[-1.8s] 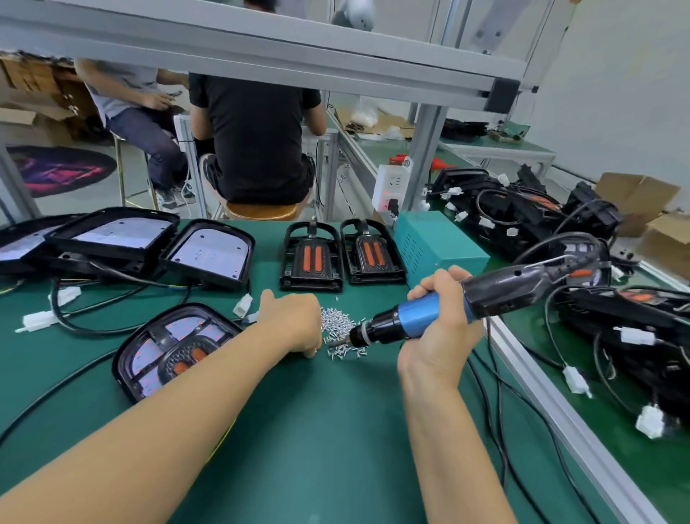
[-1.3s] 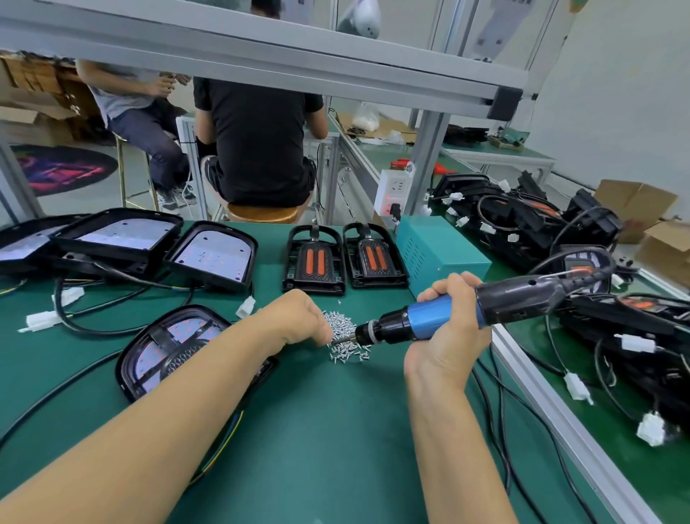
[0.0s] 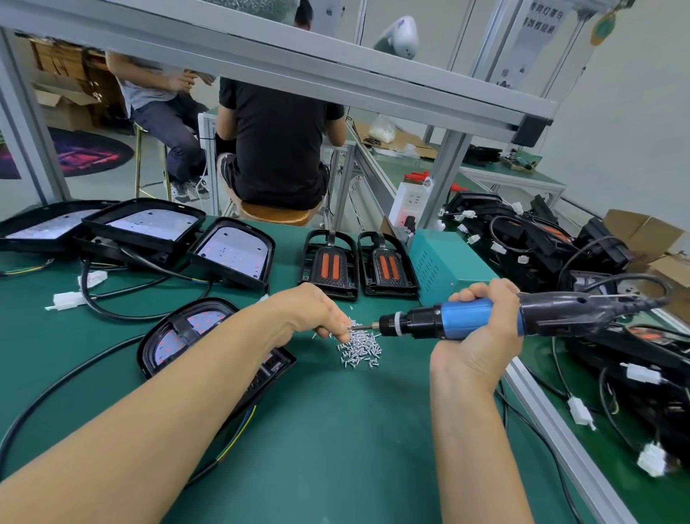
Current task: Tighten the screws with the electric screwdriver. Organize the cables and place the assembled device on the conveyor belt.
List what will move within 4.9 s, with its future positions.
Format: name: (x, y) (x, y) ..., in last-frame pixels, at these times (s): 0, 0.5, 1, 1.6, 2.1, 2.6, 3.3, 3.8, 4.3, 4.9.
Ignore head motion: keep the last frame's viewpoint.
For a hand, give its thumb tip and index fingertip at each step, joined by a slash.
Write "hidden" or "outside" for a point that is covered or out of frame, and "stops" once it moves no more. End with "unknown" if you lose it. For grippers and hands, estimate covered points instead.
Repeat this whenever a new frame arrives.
blue and black electric screwdriver: (491, 318) (436, 317) (354, 316) (253, 329) (231, 335) (346, 299) (478, 360) (436, 336) (450, 371) (448, 362)
assembled black lamp with orange strips and cable: (199, 344) (199, 344) (221, 365) (225, 360) (224, 364) (233, 361) stops
small silver screw: (351, 327) (297, 354) (196, 402) hidden hidden hidden hidden hidden hidden hidden
left hand: (343, 335)/(347, 337) (315, 342)/(312, 333) (167, 324)/(135, 311) (187, 359)/(152, 338) (187, 360)/(169, 345) (182, 356)/(165, 337) (184, 357)/(165, 344) (182, 356)/(162, 339) (183, 355)/(159, 336) (177, 351)/(154, 330)

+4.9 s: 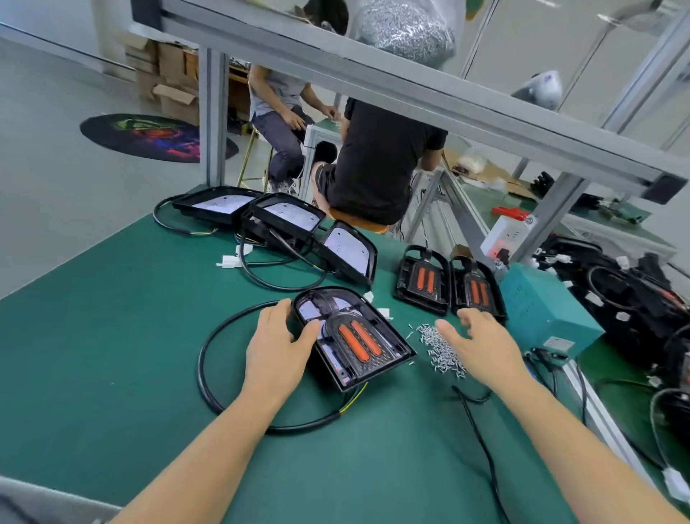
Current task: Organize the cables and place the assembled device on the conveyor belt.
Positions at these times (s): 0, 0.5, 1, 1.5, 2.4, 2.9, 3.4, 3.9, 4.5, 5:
assembled black lamp with orange strips and cable: (351, 337) (340, 344) (325, 327) (412, 246) (678, 361) outside (686, 367) (661, 377) (644, 375) (644, 375)
left hand: (314, 318)/(294, 298) (224, 332)/(225, 327) (263, 250)/(279, 243) (335, 252)/(350, 223) (611, 324)/(625, 331) (673, 336)/(687, 352) (653, 396)/(631, 357) (642, 420)/(639, 381) (627, 384)/(615, 348) (475, 338)/(463, 297)
right hand: (438, 318)/(459, 314) (358, 337)/(357, 337) (356, 324)/(365, 311) (442, 264)/(427, 263) outside outside outside (672, 363)/outside (631, 351)/(639, 332) (488, 309)/(498, 292)

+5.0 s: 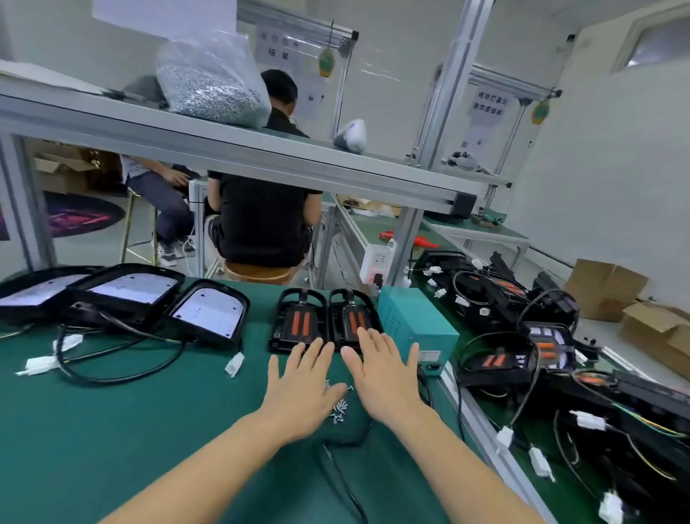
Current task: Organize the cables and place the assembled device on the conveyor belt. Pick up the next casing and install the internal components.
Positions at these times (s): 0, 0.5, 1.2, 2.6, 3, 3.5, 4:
black casing with white LED board and cable: (129, 287) (129, 287) (128, 286) (147, 452) (171, 463) (185, 459) (174, 458)
left hand: (342, 377)/(328, 336) (220, 401)/(207, 356) (120, 301)/(131, 277) (115, 398)/(98, 369) (150, 420)/(162, 388) (151, 407)/(145, 379) (132, 400)/(129, 374)
right hand: (347, 345)/(360, 323) (225, 372)/(243, 343) (190, 389)/(203, 354) (206, 437)/(199, 433) (225, 436)/(243, 448) (309, 349)/(309, 335) (325, 352)/(318, 339)

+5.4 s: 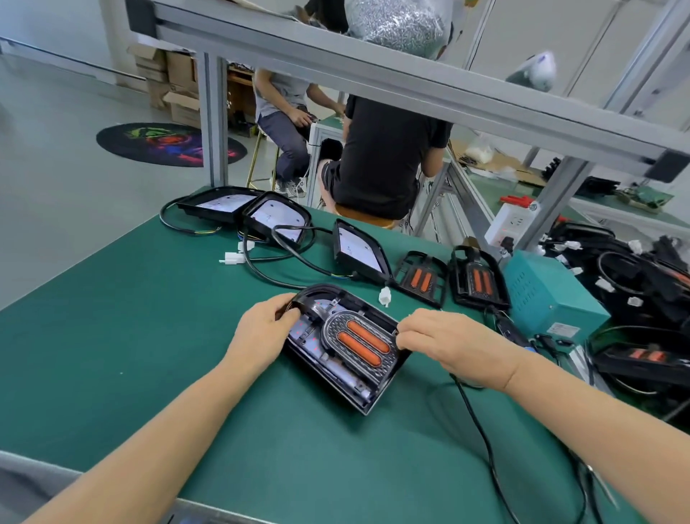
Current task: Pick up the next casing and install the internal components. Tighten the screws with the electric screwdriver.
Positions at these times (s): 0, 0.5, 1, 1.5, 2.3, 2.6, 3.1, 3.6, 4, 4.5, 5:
blue and black electric screwdriver: (523, 346) (523, 346) (523, 346) (536, 365) (535, 364) (537, 364) (583, 337) (624, 255) (576, 248) (565, 248) (555, 252)
small silver screw: hidden hidden hidden hidden hidden hidden (407, 296) (403, 315) (393, 312) (391, 311) (387, 307)
left hand: (293, 308)/(308, 300) (291, 307)/(306, 283) (287, 308)/(307, 284) (396, 296)/(404, 299) (400, 329)/(411, 334) (414, 319)/(418, 329) (405, 304)/(407, 297) (402, 316)/(407, 316) (390, 318)/(399, 320) (389, 317)/(395, 323) (384, 313)/(389, 315)
right hand: (436, 334)/(408, 346) (403, 355)/(391, 357) (388, 355)/(382, 324) (518, 369)/(542, 370) (514, 365)/(535, 361) (510, 357)/(536, 356) (539, 339)/(546, 330) (612, 210)/(624, 195) (562, 205)/(581, 200) (549, 209)/(569, 202) (537, 215)/(556, 202)

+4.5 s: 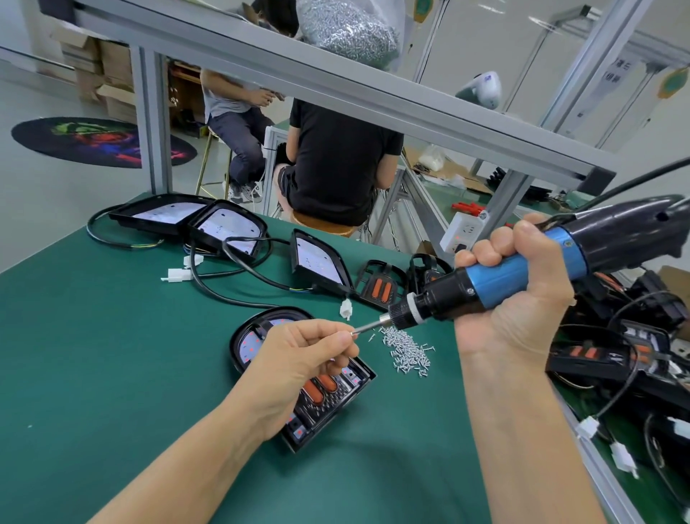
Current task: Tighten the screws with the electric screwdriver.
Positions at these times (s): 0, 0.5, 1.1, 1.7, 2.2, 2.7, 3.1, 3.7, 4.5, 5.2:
blue and black electric screwdriver: (523, 270) (514, 274) (418, 262) (382, 255) (370, 254) (362, 254) (362, 259) (353, 265) (372, 266) (550, 345)
black frame insert with orange strips: (316, 385) (316, 385) (311, 377) (317, 377) (316, 375) (314, 376) (314, 376) (311, 374) (302, 381) (305, 374)
small silver screw: (354, 333) (349, 328) (312, 326) (293, 328) (290, 328) (287, 328) (286, 329) hidden hidden hidden
left hand: (351, 339)/(358, 344) (345, 334)/(352, 336) (251, 333)/(240, 316) (265, 321)/(260, 317) (267, 324)/(263, 317) (266, 327)/(264, 319) (265, 329)/(262, 320) (264, 329)/(260, 320) (262, 331)/(262, 318) (229, 343)/(241, 319)
right hand: (505, 229)/(523, 222) (495, 234)/(510, 222) (403, 239)/(425, 226) (372, 232)/(390, 222) (359, 236)/(377, 218) (348, 233)/(357, 228) (346, 240)/(360, 236) (333, 255)/(344, 241) (355, 245)/(370, 239) (529, 304)/(561, 310)

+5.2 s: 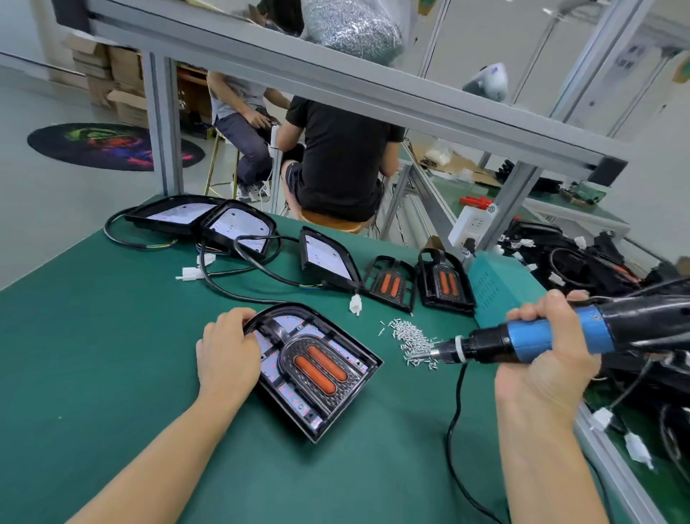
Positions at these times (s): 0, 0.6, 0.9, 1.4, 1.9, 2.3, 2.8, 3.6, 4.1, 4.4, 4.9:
blue and black electric screwdriver: (558, 334) (591, 364) (612, 373) (601, 371) (597, 363) (496, 313) (442, 299) (531, 271) (524, 265) (523, 269) (500, 288)
black frame insert with orange strips: (317, 366) (330, 360) stops
small silver screw: hidden hidden hidden hidden hidden (434, 294) (407, 280) (357, 293) (363, 304) (363, 306) hidden
left hand: (242, 339)/(253, 315) (401, 327)/(418, 334) (397, 352)/(408, 354) (393, 338)/(401, 345) (425, 333)/(439, 341) (435, 295)/(442, 289) (412, 285)/(416, 280) (355, 303)/(363, 294) (362, 309)/(368, 308) (364, 310)/(370, 310) (324, 319)/(331, 324)
right hand: (538, 294)/(570, 299) (574, 320)/(605, 326) (591, 329)/(626, 336) (576, 327)/(614, 333) (574, 320)/(608, 326) (447, 293)/(471, 279) (402, 289)/(420, 278) (522, 227)/(534, 236) (513, 218)/(527, 229) (510, 223)/(528, 231) (481, 252)/(499, 245)

